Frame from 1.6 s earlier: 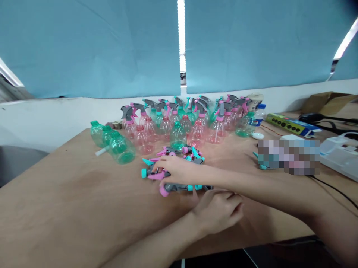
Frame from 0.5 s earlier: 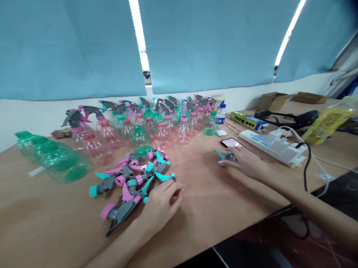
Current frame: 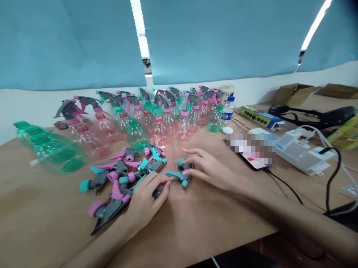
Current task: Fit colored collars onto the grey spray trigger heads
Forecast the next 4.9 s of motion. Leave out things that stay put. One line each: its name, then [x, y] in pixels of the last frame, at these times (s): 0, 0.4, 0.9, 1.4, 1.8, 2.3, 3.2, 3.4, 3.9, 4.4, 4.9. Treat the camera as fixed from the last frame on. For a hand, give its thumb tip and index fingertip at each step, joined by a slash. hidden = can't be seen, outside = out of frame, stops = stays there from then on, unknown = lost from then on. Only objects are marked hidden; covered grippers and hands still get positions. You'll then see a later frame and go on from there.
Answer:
grey spray head with teal collar: [183, 173] [176, 178] [170, 179] [164, 181] [167, 185] [166, 188] [168, 182] [168, 184] [170, 185] [171, 186] [173, 183]
left hand: [168, 183]/[172, 183] [156, 173]/[160, 172] [160, 178]/[163, 174] [166, 186]/[169, 179] [164, 183]/[168, 177] [168, 188]/[173, 187] [165, 187]/[173, 179] [163, 185]/[172, 181] [165, 183]/[170, 183] [163, 184]/[167, 186] [162, 184]/[169, 185]
right hand: [187, 172]/[183, 164] [170, 174]/[179, 167] [173, 181]/[173, 170] [174, 182]/[170, 172] [171, 185]/[167, 175] [170, 192]/[170, 179] [173, 183]/[174, 176] [172, 184]/[172, 177] [174, 182]/[169, 177] [172, 185]/[170, 181] [172, 183]/[172, 177]

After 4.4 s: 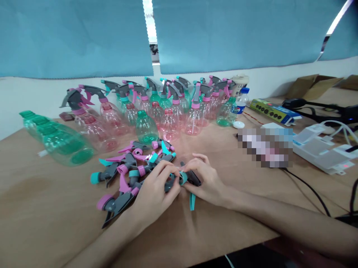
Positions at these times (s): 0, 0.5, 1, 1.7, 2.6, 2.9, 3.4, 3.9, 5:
left hand: [176, 178]/[180, 180] [175, 178]/[181, 180] [174, 175]/[180, 174] [179, 182]/[188, 176] [180, 188]/[186, 180] [178, 185]/[184, 178] [178, 182]/[184, 179] [179, 180]/[182, 181] [180, 180]/[185, 182]
right hand: [184, 180]/[183, 175] [184, 177]/[185, 171] [181, 186]/[185, 172] [184, 179]/[188, 169] [185, 182]/[186, 171] [184, 181]/[186, 171] [185, 180]/[187, 170] [185, 182]/[184, 174] [185, 182]/[184, 174]

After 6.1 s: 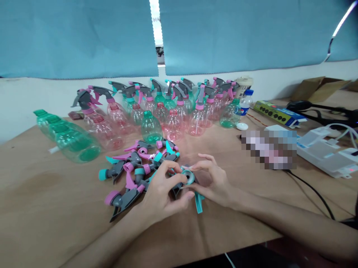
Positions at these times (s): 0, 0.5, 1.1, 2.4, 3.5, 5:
grey spray head with teal collar: [191, 182] [188, 152] [137, 150] hidden hidden hidden
grey spray head with pink collar: [124, 199] [124, 199] [124, 199] [111, 215] [198, 156] [192, 173]
small white gasket: hidden hidden hidden hidden [197, 158] [191, 175]
left hand: [189, 190]/[189, 184] [185, 196]/[182, 207] [204, 206]/[195, 209] unknown
right hand: [189, 183]/[191, 171] [182, 154]/[187, 144] [128, 156]/[138, 144] [81, 236]/[112, 217] [192, 165]/[197, 158] [189, 181]/[181, 166]

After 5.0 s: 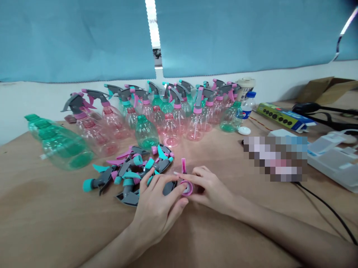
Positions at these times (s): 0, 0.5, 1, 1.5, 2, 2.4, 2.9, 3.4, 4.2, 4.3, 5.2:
grey spray head with pink collar: [189, 185] [189, 183] [189, 185] [186, 186] [185, 188] [186, 183] [188, 177] [189, 177] [189, 178] [189, 178] [185, 188]
small white gasket: [187, 188] hidden hidden hidden hidden [182, 192] [170, 179] [171, 177] [176, 186] [179, 189] [184, 191]
left hand: [183, 196]/[189, 188] [184, 192]/[189, 186] [181, 192]/[185, 189] [176, 191]/[182, 190] [177, 190]/[180, 195] [177, 190]/[178, 196] [164, 183]/[171, 175] [170, 182]/[175, 183] [171, 185]/[178, 187] [175, 187]/[178, 192] [179, 190]/[181, 195]
right hand: [184, 194]/[176, 176] [187, 193]/[176, 170] [185, 195]/[176, 180] [183, 195]/[177, 186] [181, 200]/[179, 188] [182, 195]/[180, 184] [185, 188]/[183, 176] [186, 188]/[183, 175] [186, 189]/[183, 176] [186, 190]/[183, 176] [182, 201]/[177, 184]

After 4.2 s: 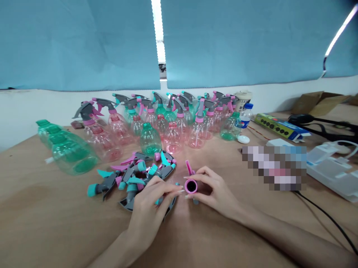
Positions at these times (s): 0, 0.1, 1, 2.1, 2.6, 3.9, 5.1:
grey spray head with pink collar: [192, 185] [191, 185] [188, 194] stops
small white gasket: [181, 191] [183, 195] [188, 197] stops
left hand: [176, 190]/[182, 193] [179, 193]/[182, 197] [183, 195]/[185, 201] [182, 199]/[187, 198] [185, 201]/[189, 200] [189, 207]/[195, 204] [187, 205]/[195, 203]
right hand: [189, 196]/[187, 182] [189, 196]/[186, 182] [185, 208]/[181, 190] [188, 205]/[183, 190] [188, 205]/[184, 190] [190, 202]/[184, 190] [190, 206]/[184, 192]

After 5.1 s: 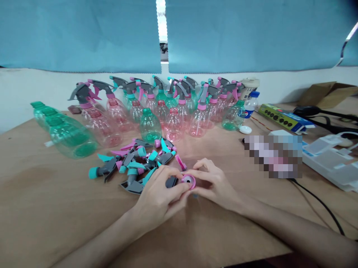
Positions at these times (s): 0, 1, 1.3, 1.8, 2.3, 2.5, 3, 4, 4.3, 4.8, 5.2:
grey spray head with pink collar: [188, 179] [189, 179] [191, 174] [190, 175] [207, 150] [221, 146] [227, 142] stops
grey spray head with teal collar: [171, 182] [171, 182] [171, 182] [171, 182] [171, 182] [171, 182] [171, 182] [185, 181] [193, 168] [191, 172] [191, 173]
small white gasket: [188, 181] [189, 182] [191, 177] [190, 178] [204, 152] hidden hidden hidden hidden hidden hidden
left hand: [185, 188]/[193, 186] [187, 189]/[192, 181] [184, 187]/[193, 178] [186, 190]/[192, 185] [178, 182]/[184, 180] [182, 189]/[188, 189] [190, 211]/[197, 211] [188, 210]/[198, 211] [181, 188]/[189, 189] [181, 184]/[185, 173] [183, 189]/[189, 175]
right hand: [188, 189]/[183, 176] [188, 187]/[183, 176] [189, 183]/[183, 171] [190, 183]/[184, 174] [205, 156]/[204, 147] [218, 148]/[217, 139] [190, 179]/[185, 178] [181, 192]/[177, 182] [192, 175]/[188, 168] [192, 180]/[187, 171] [193, 180]/[186, 172]

